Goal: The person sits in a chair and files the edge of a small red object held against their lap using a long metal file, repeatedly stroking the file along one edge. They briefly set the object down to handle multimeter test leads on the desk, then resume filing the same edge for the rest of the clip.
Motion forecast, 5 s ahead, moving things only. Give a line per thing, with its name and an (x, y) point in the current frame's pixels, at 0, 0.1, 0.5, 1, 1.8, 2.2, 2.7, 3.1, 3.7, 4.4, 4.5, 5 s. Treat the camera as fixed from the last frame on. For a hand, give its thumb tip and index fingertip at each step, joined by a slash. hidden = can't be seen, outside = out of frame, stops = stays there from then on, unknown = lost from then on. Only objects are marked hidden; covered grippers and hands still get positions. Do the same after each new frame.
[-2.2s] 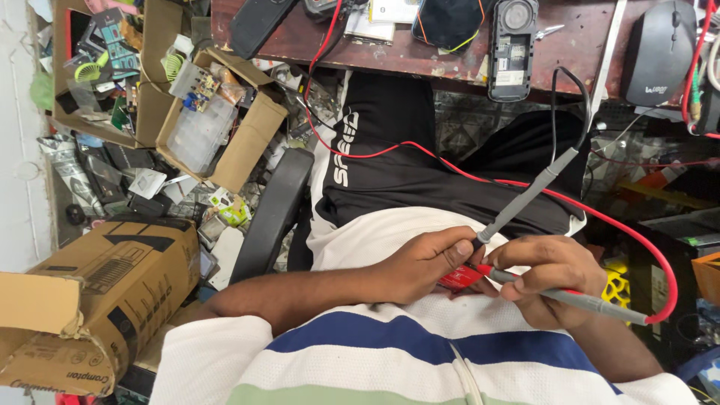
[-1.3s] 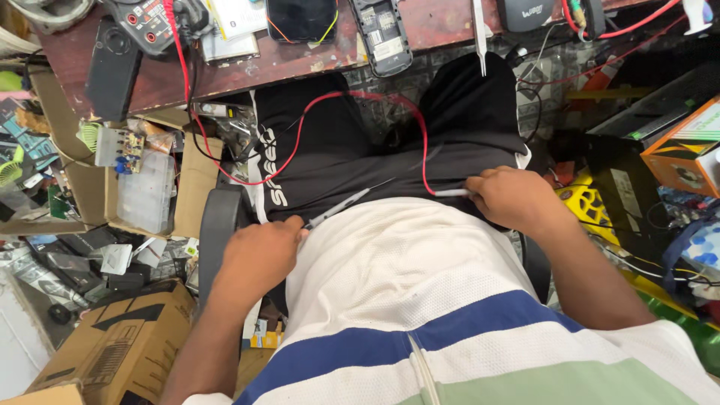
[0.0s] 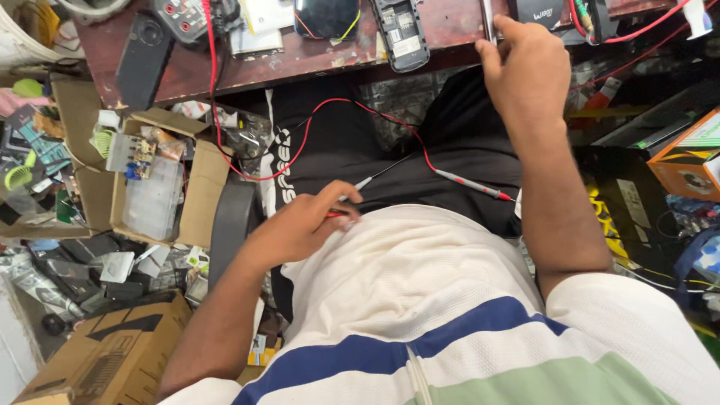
small red phone battery: (334, 215) (343, 210) (365, 229) outside outside outside outside (415, 394) stops
long metal tweezers: (488, 17) (487, 17) (543, 143) outside outside outside outside outside outside stops
left hand: (344, 222)/(353, 201) (353, 213)/(359, 195) (369, 222)/(382, 197) outside (419, 398)/outside (422, 397)/outside (419, 394)/outside (420, 384)/(448, 393) (419, 383)/(444, 388) (418, 379)/(443, 386) (418, 379)/(442, 385) (402, 395)/(438, 395)
right hand: (482, 44)/(499, 21) (487, 50)/(498, 28) (529, 136)/(529, 117) outside (457, 383)/(472, 377) (442, 386)/(469, 386) (441, 386)/(464, 385) (436, 383)/(459, 383) (434, 375)/(458, 378) stops

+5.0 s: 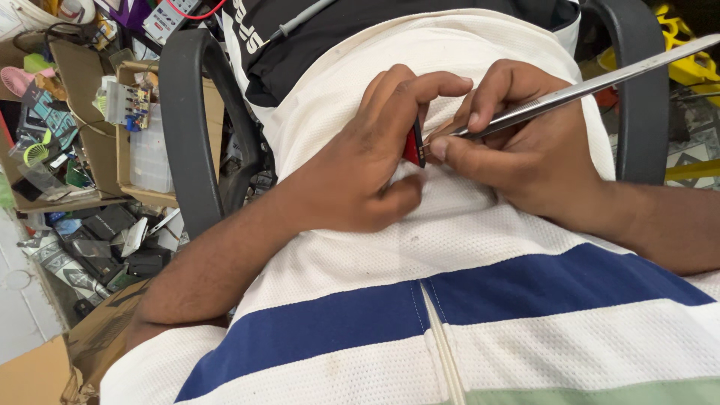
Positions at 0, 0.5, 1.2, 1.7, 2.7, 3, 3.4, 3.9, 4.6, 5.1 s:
small red phone battery: (414, 144) (419, 139) (417, 144) (415, 142) (412, 135) (414, 134) (411, 131) (408, 128) (401, 127) (395, 103)
long metal tweezers: (577, 91) (574, 92) (576, 104) (574, 114) (579, 105) (580, 103) (573, 100) (567, 94) (541, 90) (522, 70)
left hand: (407, 180)/(448, 94) (411, 159)/(447, 102) (423, 169)/(441, 77) (420, 163)/(446, 95) (420, 152)/(454, 117) (422, 151)/(454, 118) (418, 148)/(455, 108) (410, 149)/(450, 117) (414, 141)/(419, 123) (408, 123)/(414, 105)
right hand: (449, 144)/(481, 127) (460, 134)/(495, 123) (455, 142)/(490, 135) (453, 145)/(490, 144) (457, 141)/(482, 132) (455, 139)/(482, 129) (456, 137)/(482, 125) (452, 135)/(476, 121) (444, 131)/(454, 123) (435, 114)/(444, 105)

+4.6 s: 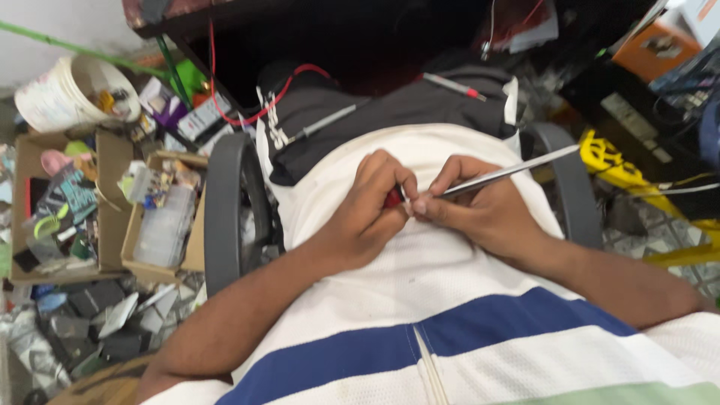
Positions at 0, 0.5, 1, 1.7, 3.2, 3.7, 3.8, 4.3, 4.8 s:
small red phone battery: (395, 198) (391, 182) (391, 185) (400, 201) (395, 193) (395, 185) (394, 186) (395, 193) (405, 188)
long metal tweezers: (495, 175) (481, 163) (483, 166) (505, 177) (506, 176) (508, 172) (507, 172) (501, 177) (520, 175)
left hand: (405, 209)/(409, 195) (400, 197)/(405, 184) (404, 201)/(404, 184) (397, 216)/(417, 194) (408, 210)/(409, 196) (415, 198)/(409, 183) (414, 200)/(407, 183) (413, 207)/(407, 189) (426, 206)/(422, 178)
right hand: (427, 203)/(435, 198) (421, 191)/(428, 185) (441, 174)/(426, 174) (452, 185)/(435, 184) (451, 185)/(434, 181) (450, 179)/(434, 177) (449, 182)/(432, 180) (445, 189)/(431, 190) (460, 185)/(443, 181)

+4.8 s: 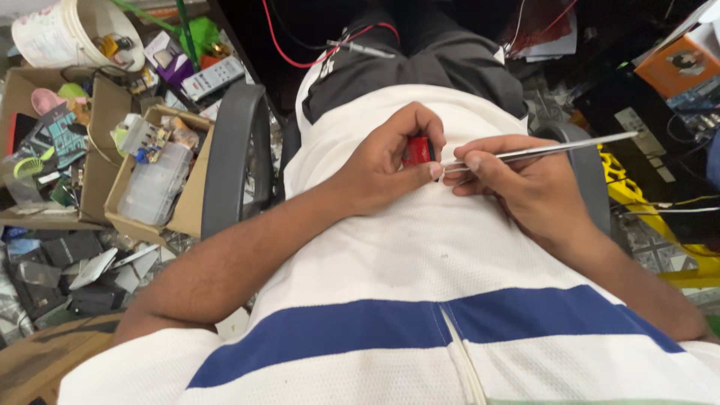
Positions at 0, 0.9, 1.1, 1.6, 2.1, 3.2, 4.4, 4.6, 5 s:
left hand: (439, 173)/(440, 143) (434, 169)/(444, 124) (432, 169)/(441, 126) (434, 170)/(436, 123) (433, 169)/(439, 121) (436, 166)/(437, 137) stops
right hand: (477, 155)/(458, 152) (483, 143)/(463, 141) (480, 144)/(461, 142) (479, 143)/(462, 143) (477, 143)/(461, 140) (467, 147)/(448, 142) (460, 161)/(447, 151) stops

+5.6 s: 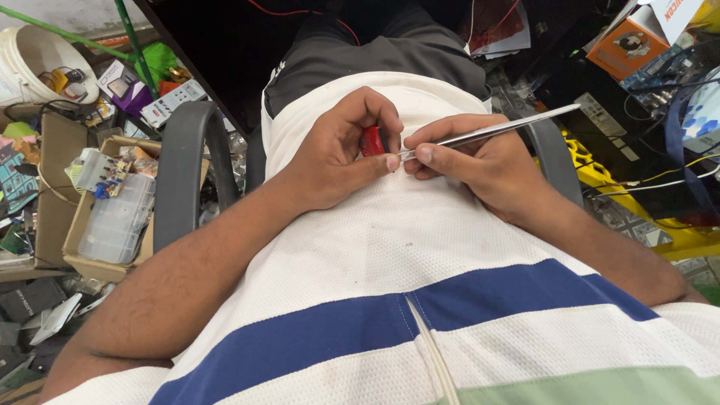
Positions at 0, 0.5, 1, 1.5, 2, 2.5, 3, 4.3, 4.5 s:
long metal tweezers: (489, 130) (490, 131) (490, 131) (489, 130) (489, 130) (489, 129) (489, 130) (470, 131) (470, 129)
left hand: (397, 164)/(395, 130) (399, 165)/(395, 131) (397, 165)/(393, 127) (396, 165)/(394, 128) (396, 165)/(393, 128) (395, 165)/(393, 128) (396, 165)/(393, 126) (376, 163)/(374, 128) (377, 162)/(376, 129)
right hand: (423, 151)/(409, 143) (423, 151)/(409, 146) (421, 152)/(409, 146) (420, 152)/(406, 146) (420, 153)/(407, 145) (420, 152)/(406, 146) (421, 151)/(407, 144) (404, 152)/(389, 147) (403, 153)/(390, 148)

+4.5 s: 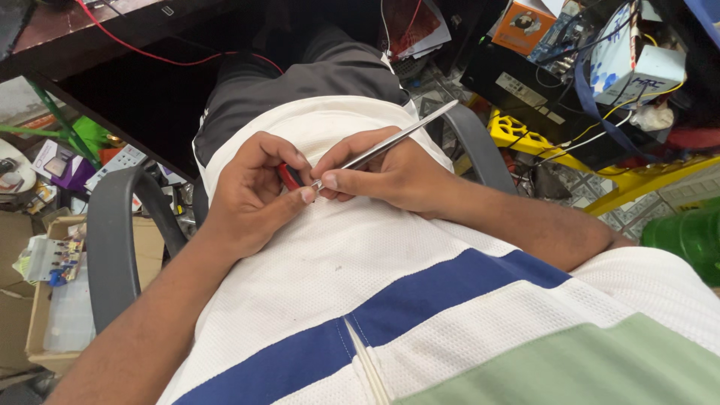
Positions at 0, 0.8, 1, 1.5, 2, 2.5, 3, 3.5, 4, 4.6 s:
small red phone battery: (290, 178) (292, 174) (293, 172) (294, 173) (293, 170) (292, 169) (296, 162) stops
long metal tweezers: (386, 143) (386, 136) (388, 135) (389, 130) (390, 131) (388, 131) (401, 121) stops
left hand: (309, 193)/(299, 163) (317, 192)/(302, 161) (317, 192)/(303, 157) (321, 191)/(309, 156) (317, 187)/(310, 154) (318, 185)/(306, 152) (325, 178)/(309, 148) (300, 185)/(305, 146) (311, 183)/(308, 147) (309, 183)/(308, 146)
right hand: (329, 181)/(318, 177) (333, 173)/(332, 178) (334, 172)/(335, 177) (336, 170)/(335, 175) (336, 168)/(329, 169) (347, 154)/(334, 152) (360, 145)/(349, 142) stops

